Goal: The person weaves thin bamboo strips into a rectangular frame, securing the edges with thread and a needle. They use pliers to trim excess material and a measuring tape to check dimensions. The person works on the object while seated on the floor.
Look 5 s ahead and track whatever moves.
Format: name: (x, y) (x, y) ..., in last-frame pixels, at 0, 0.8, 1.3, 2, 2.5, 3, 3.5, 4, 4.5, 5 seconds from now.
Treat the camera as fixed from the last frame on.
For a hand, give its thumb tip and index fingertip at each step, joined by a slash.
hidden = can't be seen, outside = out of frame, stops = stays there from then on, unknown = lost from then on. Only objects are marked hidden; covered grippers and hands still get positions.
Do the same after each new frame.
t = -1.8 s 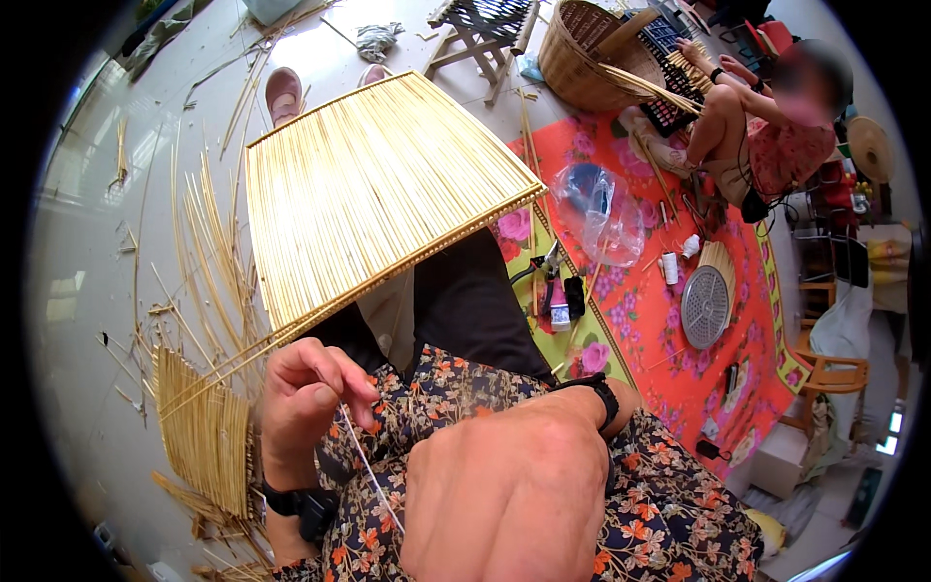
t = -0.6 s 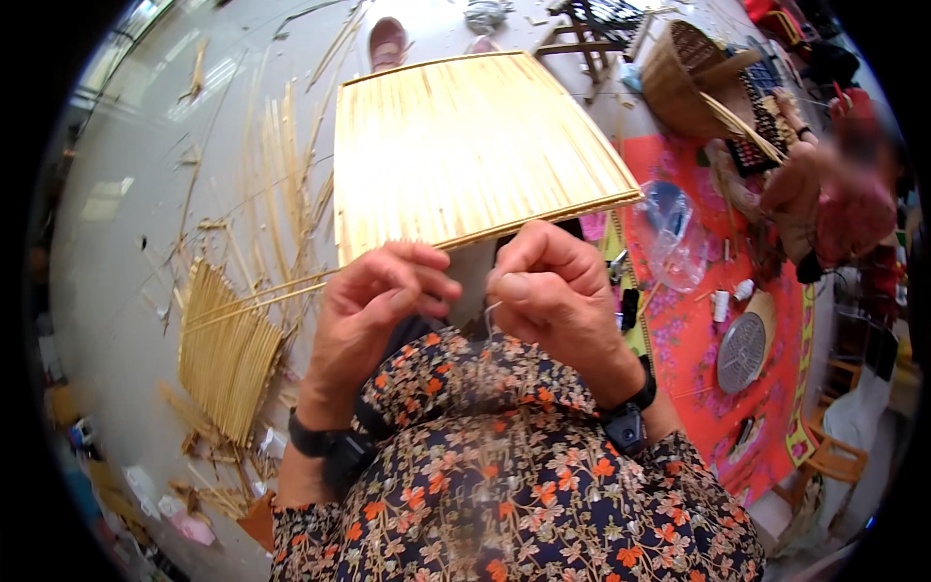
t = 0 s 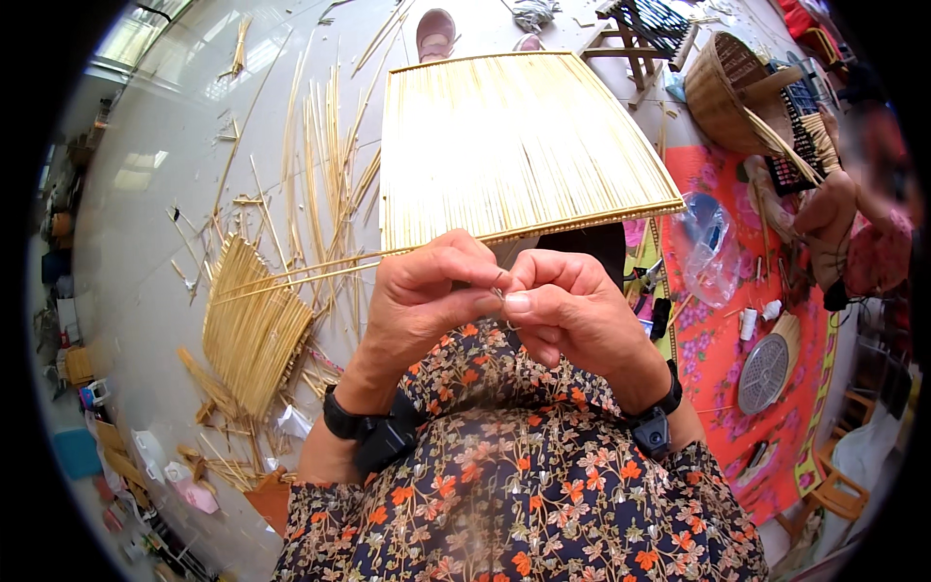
white thread: (502, 295) (500, 287) (502, 282) (495, 299) (491, 292) (528, 280) (522, 251) (525, 256) (522, 256) (517, 256)
sewing needle: hidden hidden (499, 265) (499, 276) (503, 271) (522, 246) (520, 244) (509, 258) stops
left hand: (498, 308)/(504, 278) (489, 264)/(491, 268) (493, 282)/(499, 258) (476, 283)/(478, 269) (479, 269)/(476, 265) (520, 287)/(529, 278) (531, 297)/(541, 285) (509, 274)/(513, 267) (507, 275)/(507, 267) (504, 280)/(502, 268)
right hand: (515, 292)/(516, 307) (509, 269)/(507, 280) (518, 263)/(513, 276) (516, 280)/(513, 287) (521, 275)/(521, 281) (537, 248)/(529, 256) (531, 253)/(533, 260) (537, 264)/(546, 270) (530, 278)/(548, 278) (527, 281)/(545, 280)

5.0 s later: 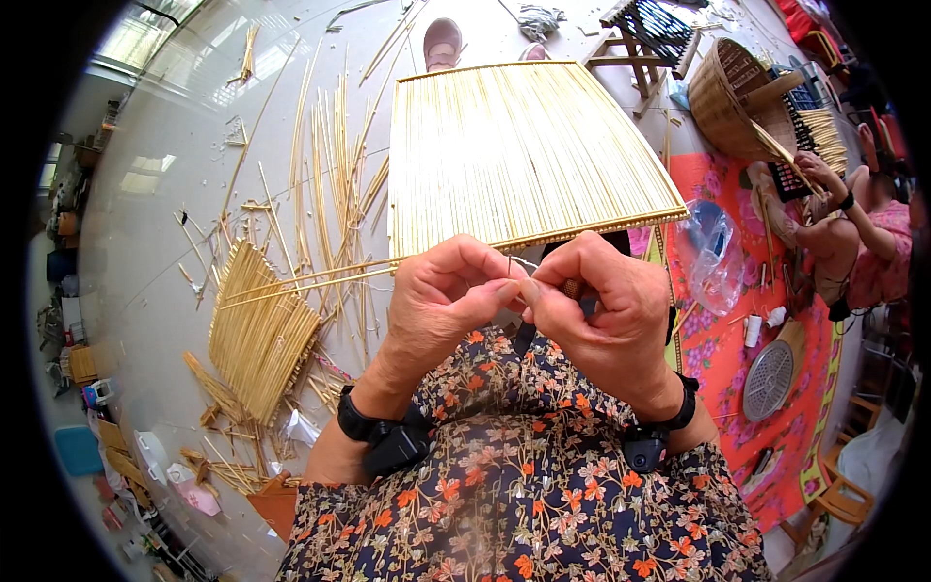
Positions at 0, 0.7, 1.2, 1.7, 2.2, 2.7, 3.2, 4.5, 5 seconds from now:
white thread: (524, 262) (521, 268) (518, 268) (519, 269) (516, 269) (514, 269) (506, 257) (500, 286) (507, 282)
sewing needle: (509, 268) (511, 274) (512, 276) (504, 274) (506, 278) (509, 280) (511, 279) (514, 329) (506, 303)
left hand: (510, 286)/(509, 274) (507, 291)/(508, 275) (508, 294)/(507, 275) (504, 291)/(502, 277) (504, 294)/(502, 280) (505, 297)/(506, 281) (503, 295)/(508, 277) (477, 267)/(500, 255) (489, 265)/(492, 266)
right hand: (533, 286)/(551, 286) (531, 289)/(543, 284) (530, 283)/(540, 280) (525, 291)/(541, 293) (523, 290)/(540, 290) (525, 289)/(535, 286) (517, 287)/(526, 279) (511, 305)/(520, 302) (512, 299)/(519, 295)

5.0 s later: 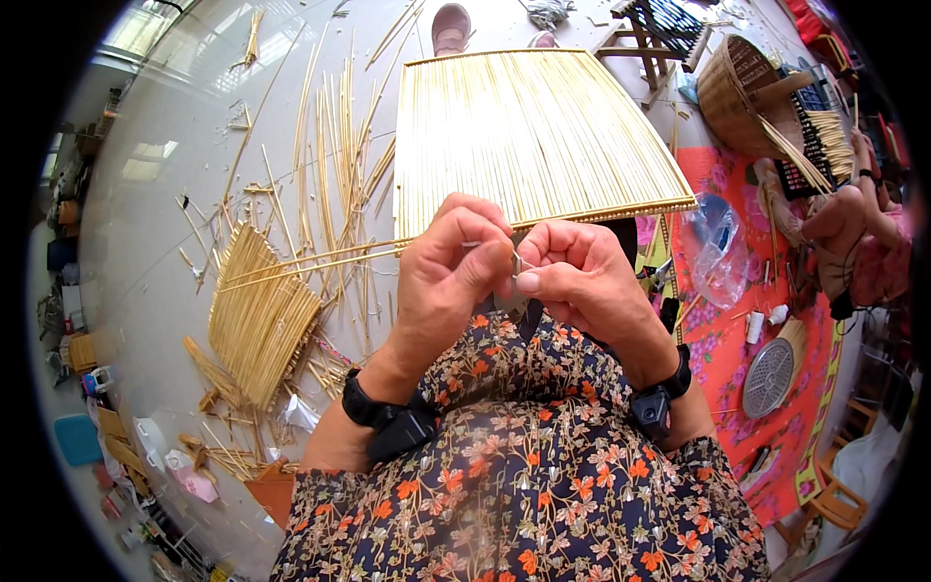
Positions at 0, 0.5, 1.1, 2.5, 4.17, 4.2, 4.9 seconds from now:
large rectangular bamboo panel: (528, 135) (528, 135) (528, 135) (552, 150) (513, 163) stops
white thread: (518, 262) (487, 280) (491, 320) (555, 304) (551, 332) stops
sewing needle: (516, 284) (537, 347) (562, 309) (595, 323) hidden hidden hidden
left hand: (499, 243)/(502, 246) (423, 220)/(438, 225) (408, 353)/(412, 360) (509, 249)/(546, 199) (449, 270)/(504, 253) (451, 272)/(503, 256) (489, 315)/(526, 303)
right hand: (522, 280)/(530, 276) (552, 362)/(561, 352) (574, 279)/(571, 272) (616, 335)/(617, 319) (624, 321)/(628, 327) (628, 319)/(631, 324) (652, 298)/(657, 300)

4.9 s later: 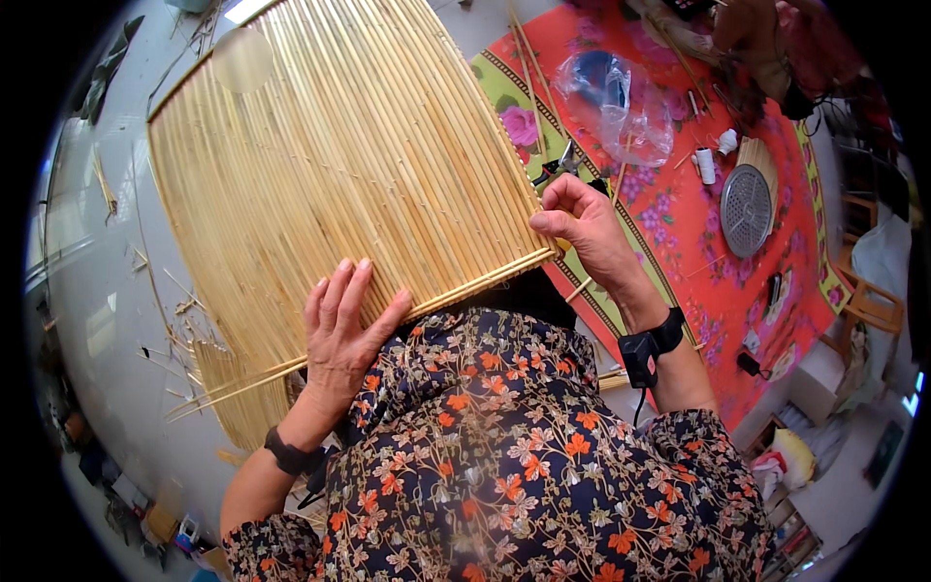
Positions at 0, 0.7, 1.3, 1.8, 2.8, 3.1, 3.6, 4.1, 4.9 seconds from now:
large rectangular bamboo panel: (337, 167) (305, 176) (299, 167) stops
yellow tape measure: hidden (559, 203) (512, 192) (465, 203) (468, 231) (466, 242) (480, 266) (382, 21) outside
left hand: (378, 322)/(403, 294) (408, 357)/(420, 305) (428, 255)/(443, 232) (436, 204)/(445, 184) (418, 226)/(434, 199) (415, 244)/(430, 228) (414, 266)/(432, 270) (279, 0)/outside outside
right hand: (534, 216)/(545, 212) (548, 175)/(550, 173) (542, 188)/(518, 150) (504, 221)/(488, 148) (478, 221)/(459, 201) (475, 232)/(458, 215) (462, 282)/(457, 267) outside/(351, 6) outside

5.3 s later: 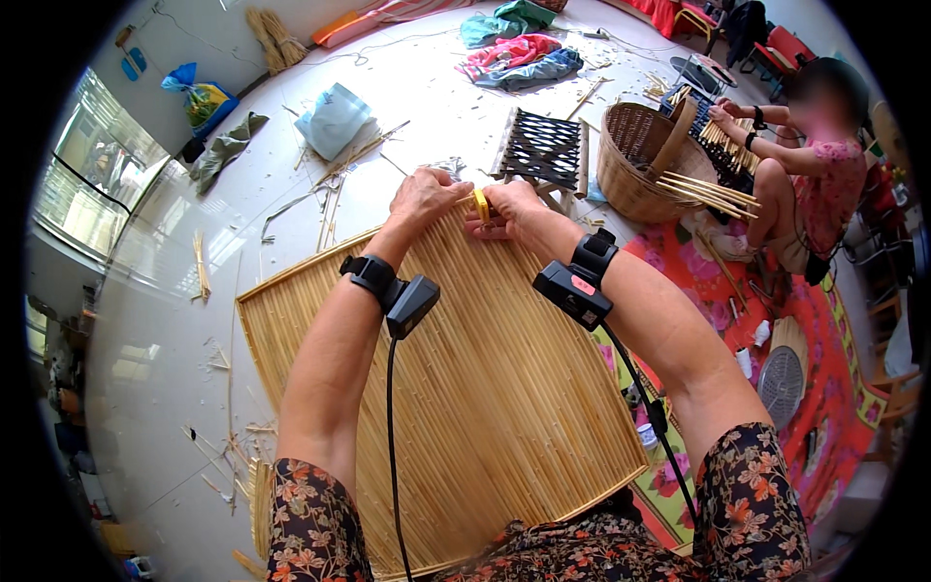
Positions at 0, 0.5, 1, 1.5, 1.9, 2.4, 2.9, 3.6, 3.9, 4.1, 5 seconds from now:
large rectangular bamboo panel: (439, 381) (440, 380) (440, 376) (442, 387) (465, 396) (458, 401) (454, 403) (456, 406) (457, 406) (460, 402) (471, 406)
yellow tape measure: (482, 205) (482, 206) (482, 231) (604, 440) (621, 507) stops
left hand: (470, 186)/(451, 197) (468, 186)/(448, 202) (470, 190)/(449, 208) (451, 192)/(438, 211) (446, 192)/(428, 207) (439, 191)/(422, 210) (438, 189)/(424, 211) (432, 191)/(418, 213) (431, 187)/(418, 208) (436, 188)/(420, 209) (424, 186)/(418, 180)
right hand: (480, 195)/(472, 203) (479, 187)/(474, 203) (480, 218)/(477, 232) (594, 409)/(591, 419) (620, 477)/(613, 484) (617, 483)/(609, 488) stops

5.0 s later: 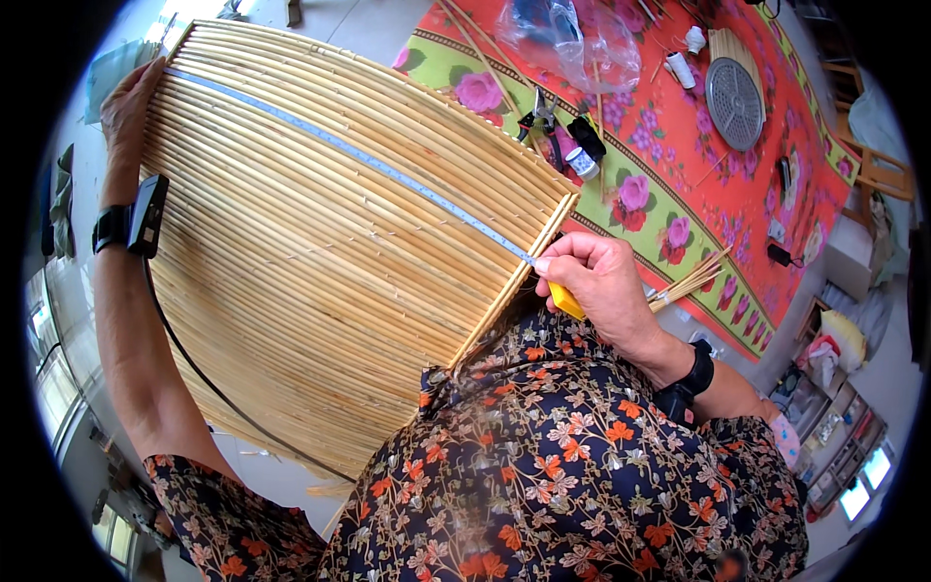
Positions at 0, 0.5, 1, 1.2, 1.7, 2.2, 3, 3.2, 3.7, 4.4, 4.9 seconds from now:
large rectangular bamboo panel: (327, 230) (287, 241) (287, 241) (287, 241) (251, 222) (264, 200) (298, 221) (299, 223) stops
yellow tape measure: (564, 300) (559, 337) (491, 367) (486, 366) (471, 325) (460, 152) (513, 319) (515, 322) (514, 324) (515, 325) (487, 340)
left hand: (159, 63)/(157, 62) (132, 91)/(140, 83) (102, 235)/(106, 232) (106, 257)/(109, 255) (92, 265)/(97, 256) (118, 310)/(122, 298) (132, 321)/(136, 306) stops
right hand: (542, 261)/(538, 272) (538, 291)/(539, 299) (470, 336)/(474, 341) (457, 337)/(463, 341) (452, 286)/(458, 290) (418, 143)/(426, 150) (438, 315)/(445, 324) (436, 319)/(444, 328) (440, 321)/(447, 331) stops

